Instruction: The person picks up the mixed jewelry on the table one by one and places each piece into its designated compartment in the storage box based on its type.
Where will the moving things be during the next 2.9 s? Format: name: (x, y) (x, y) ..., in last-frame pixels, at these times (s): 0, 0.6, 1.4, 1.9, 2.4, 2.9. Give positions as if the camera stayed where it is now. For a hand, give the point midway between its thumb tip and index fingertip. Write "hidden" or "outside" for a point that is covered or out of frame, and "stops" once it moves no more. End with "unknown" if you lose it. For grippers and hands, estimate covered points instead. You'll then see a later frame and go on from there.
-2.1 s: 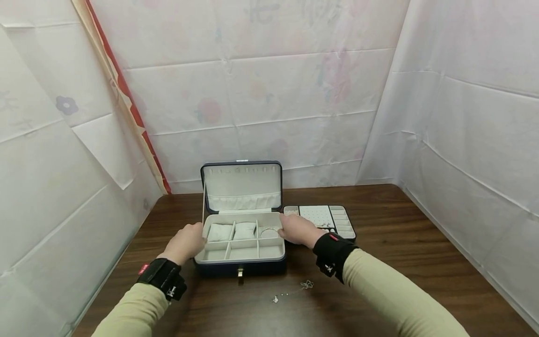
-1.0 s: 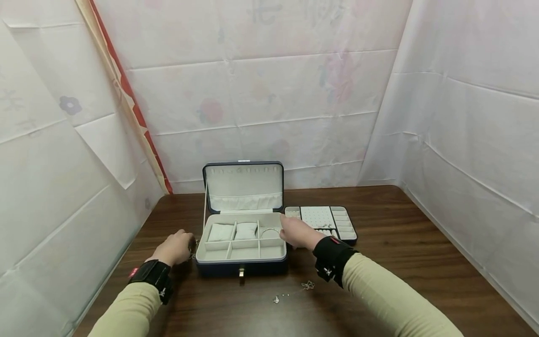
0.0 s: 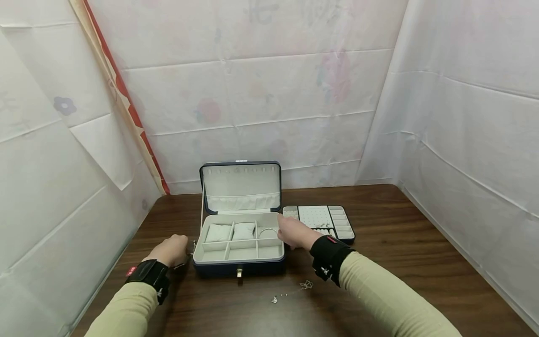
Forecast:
thin metal chain necklace: (186, 256) (186, 254) (181, 245) (181, 231) (188, 225) (204, 218)
left hand: (174, 258) (174, 244) (168, 234) (171, 222) (178, 212) (190, 207)

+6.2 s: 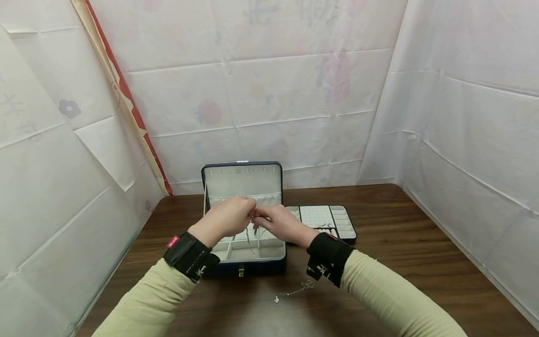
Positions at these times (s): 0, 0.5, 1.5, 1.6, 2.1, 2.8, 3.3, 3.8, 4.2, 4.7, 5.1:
thin metal chain necklace: (251, 235) (251, 233) (247, 225) (247, 225) (247, 220) (251, 221) (256, 227) (256, 226) (255, 222) (254, 216) (255, 216)
left hand: (243, 218) (239, 220) (229, 215) (229, 213) (232, 206) (238, 211) (247, 218) (246, 219) (244, 217) (241, 208) (238, 208)
right hand: (244, 223) (247, 225) (248, 228) (248, 228) (247, 232) (249, 215) (249, 218) (254, 222) (257, 224) (259, 226) (262, 225)

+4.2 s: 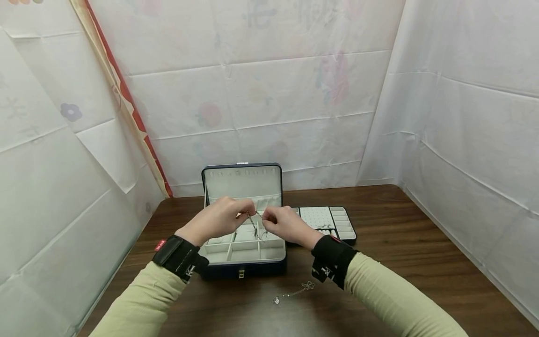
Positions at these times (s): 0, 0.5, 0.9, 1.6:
right hand: (256, 225) (259, 227) (262, 226) (271, 213)

